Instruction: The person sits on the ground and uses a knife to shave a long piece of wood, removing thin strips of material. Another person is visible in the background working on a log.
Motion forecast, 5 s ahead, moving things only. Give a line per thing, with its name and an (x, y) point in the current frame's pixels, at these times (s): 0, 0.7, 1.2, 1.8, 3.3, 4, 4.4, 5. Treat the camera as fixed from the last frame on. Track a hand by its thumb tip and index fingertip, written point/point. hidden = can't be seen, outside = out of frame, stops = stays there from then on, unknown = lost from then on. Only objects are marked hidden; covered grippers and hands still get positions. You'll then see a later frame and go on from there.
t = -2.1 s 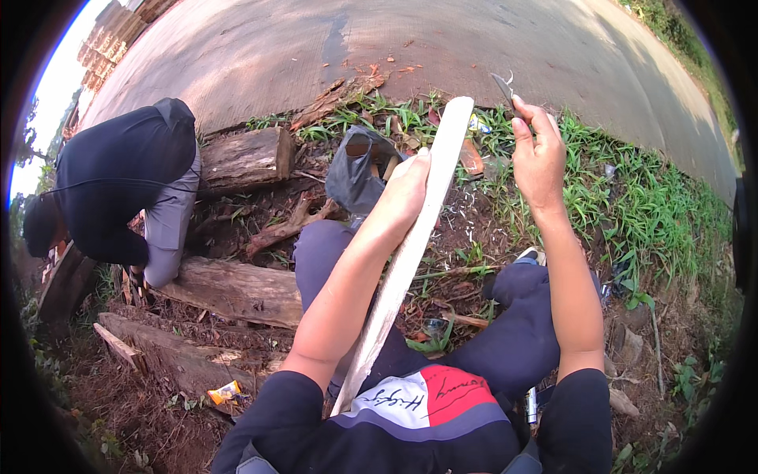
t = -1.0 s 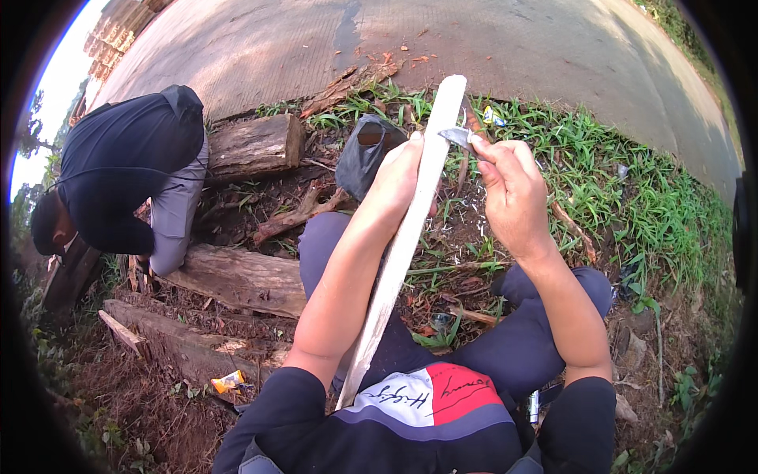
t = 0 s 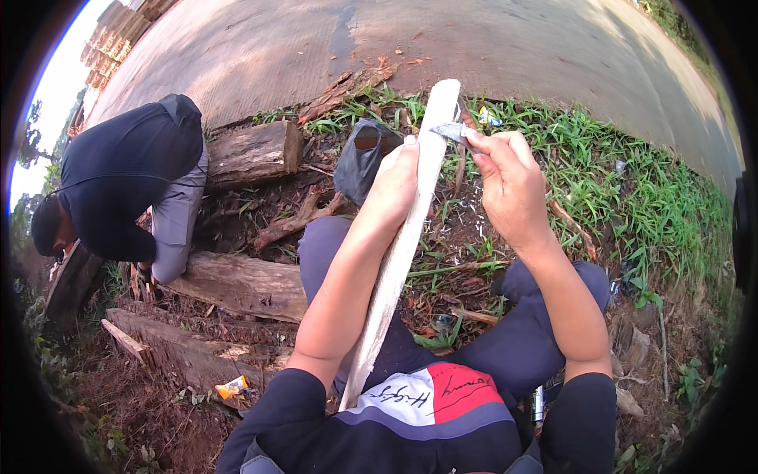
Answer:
long pale wooden strip: (404, 243) (402, 242) (398, 239) (424, 243) (454, 221) (451, 224) (447, 232) (406, 243)
curved knife with wooden handle: (464, 137) (489, 122) (457, 133) (472, 149) (475, 189) (476, 194) (473, 195) (456, 193)
left hand: (411, 136)/(439, 157) (414, 137)/(441, 157) (405, 133)/(434, 160) (434, 129)/(461, 147) (454, 115)/(470, 132) (452, 112)/(466, 132) (452, 116)/(473, 137) (421, 130)/(449, 144)
right hand: (479, 157)/(473, 137) (501, 139)/(497, 117) (469, 145)/(462, 124) (480, 160)/(473, 143) (479, 197)/(470, 177) (483, 202)/(477, 182) (482, 202)/(473, 184) (468, 202)/(464, 184)

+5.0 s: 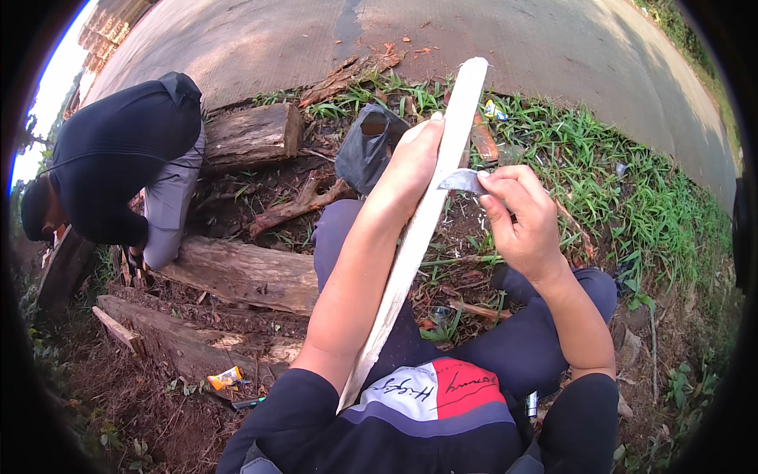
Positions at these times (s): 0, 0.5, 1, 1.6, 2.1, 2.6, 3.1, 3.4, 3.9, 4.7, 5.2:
curved knife with wooden handle: (476, 184) (497, 158) (483, 163) (467, 172) (468, 162) (520, 89) (451, 184) (472, 150) (510, 106) (467, 165) (509, 123)
left hand: (440, 116)/(468, 133) (452, 111)/(478, 141) (441, 111)/(462, 139) (422, 109)/(446, 131) (433, 113)/(456, 133) (441, 118)/(464, 139) (429, 115)/(453, 134) (439, 115)/(466, 135) (441, 122)/(464, 149) (445, 129)/(465, 156) (448, 126)/(469, 156)
right hand: (488, 194)/(485, 175) (510, 173)/(511, 151) (496, 179)/(491, 152) (488, 197)/(462, 173) (487, 179)/(476, 155) (523, 121)/(518, 97) (476, 193)/(462, 171) (491, 166)/(483, 141) (517, 130)/(512, 105) (487, 175)/(478, 154) (517, 145)/(512, 121)

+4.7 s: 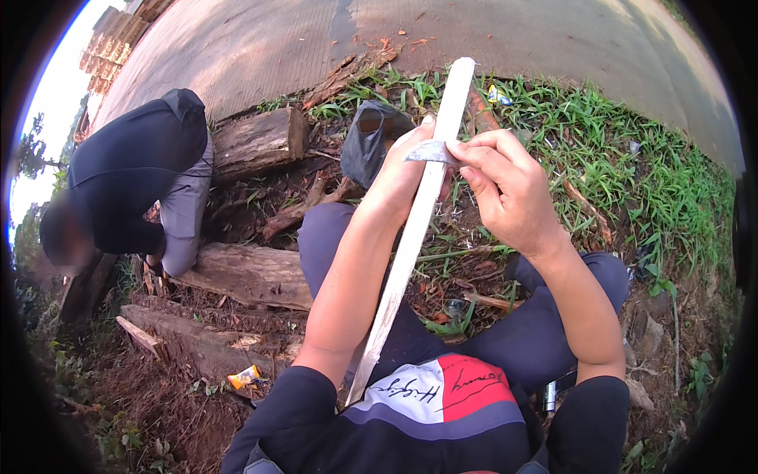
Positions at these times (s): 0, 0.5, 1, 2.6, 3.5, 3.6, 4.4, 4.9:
long pale wooden strip: (413, 232) (415, 229) (418, 233) (444, 256) (385, 246) (385, 263) (392, 212) (400, 207)
curved knife with wooden handle: (449, 154) (492, 106) (482, 100) (507, 167) (435, 156) (447, 155) (498, 90) (439, 109)
left hand: (429, 119)/(453, 145) (432, 116)/(457, 144) (429, 118)/(455, 144) (463, 124)/(458, 128) (115, 281)/(157, 90) (95, 256)/(154, 95) (389, 79)/(446, 109) (402, 104)/(427, 130)
right hand: (472, 162)/(458, 141) (503, 128)/(494, 103) (493, 122)/(484, 94) (482, 139)/(493, 114) (390, 174)/(401, 131) (404, 169)/(412, 129) (495, 97)/(485, 72) (453, 131)/(436, 102)

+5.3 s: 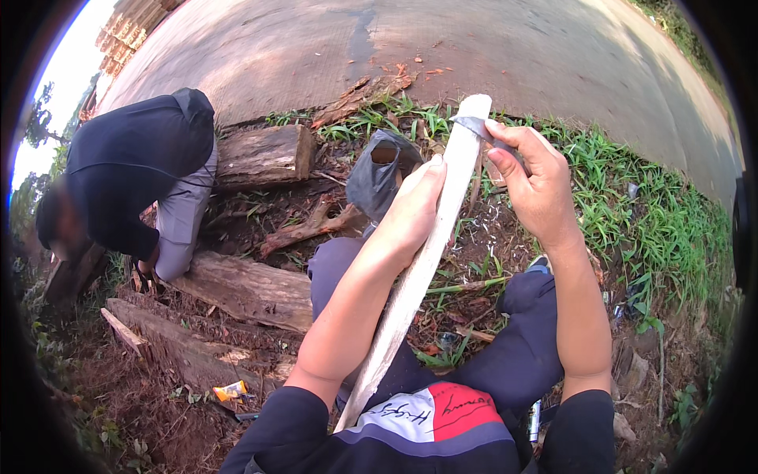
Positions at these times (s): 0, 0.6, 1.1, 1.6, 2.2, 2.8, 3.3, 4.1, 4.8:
long pale wooden strip: (424, 263) (429, 261) (440, 264) (446, 267) (437, 263) (431, 271) (423, 281) (412, 283) (429, 293)
curved knife with wooden handle: (488, 133) (498, 163) (495, 187) (569, 132) (533, 130) (500, 157) (504, 185) hidden hidden
left hand: (438, 154)/(465, 176) (449, 158)/(480, 184) (456, 164)/(483, 190) (463, 172)/(494, 199) (457, 164)/(489, 192) (448, 159)/(473, 185) (454, 165)/(473, 191) (453, 186)/(470, 204) (478, 192)/(493, 208)
right hand: (491, 154)/(491, 129) (507, 174)/(505, 148) (504, 199)/(501, 170) (552, 146)/(554, 120) (532, 146)/(533, 123) (496, 178)/(496, 153) (512, 193)/(510, 167) (538, 229)/(529, 201) (515, 271)/(504, 251)

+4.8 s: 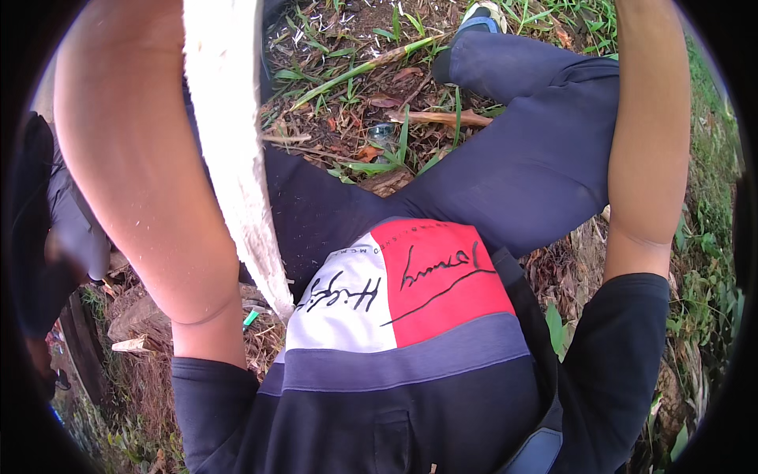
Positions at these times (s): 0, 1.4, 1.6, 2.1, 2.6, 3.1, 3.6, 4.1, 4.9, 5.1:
long pale wooden strip: (225, 83) (274, 40) (281, 24) (192, 53) (218, 43) (248, 21) (293, 29) (304, 24) (338, 70) (331, 102)
curved knife with wooden handle: hidden (673, 112) (653, 28) hidden hidden hidden hidden hidden hidden hidden

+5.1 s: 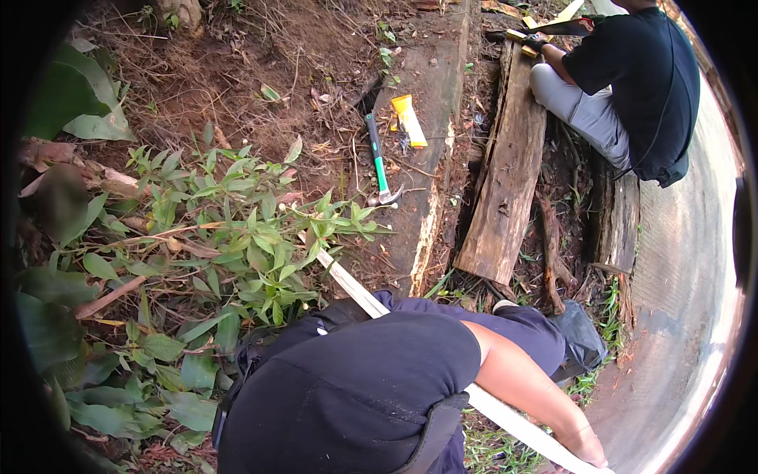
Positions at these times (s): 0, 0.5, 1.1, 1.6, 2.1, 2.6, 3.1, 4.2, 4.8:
long pale wooden strip: (480, 398) (522, 414) (544, 384) (544, 435) (559, 452) (555, 457) (544, 466) (540, 458) (537, 455)
curved knife with wooden handle: (552, 471) (548, 473) (551, 461) outside outside outside outside outside outside
left hand: (592, 456)/(573, 457) (611, 435)/(580, 446) (611, 401)/(583, 412) (597, 453)/(570, 461) (598, 461)/(573, 465) (591, 466)/(569, 468) outside (579, 467)/(556, 470) (574, 465)/(556, 469)
right hand: (592, 465)/(601, 464) (544, 466)/(558, 467) (548, 458)/(558, 462) outside outside outside outside outside outside

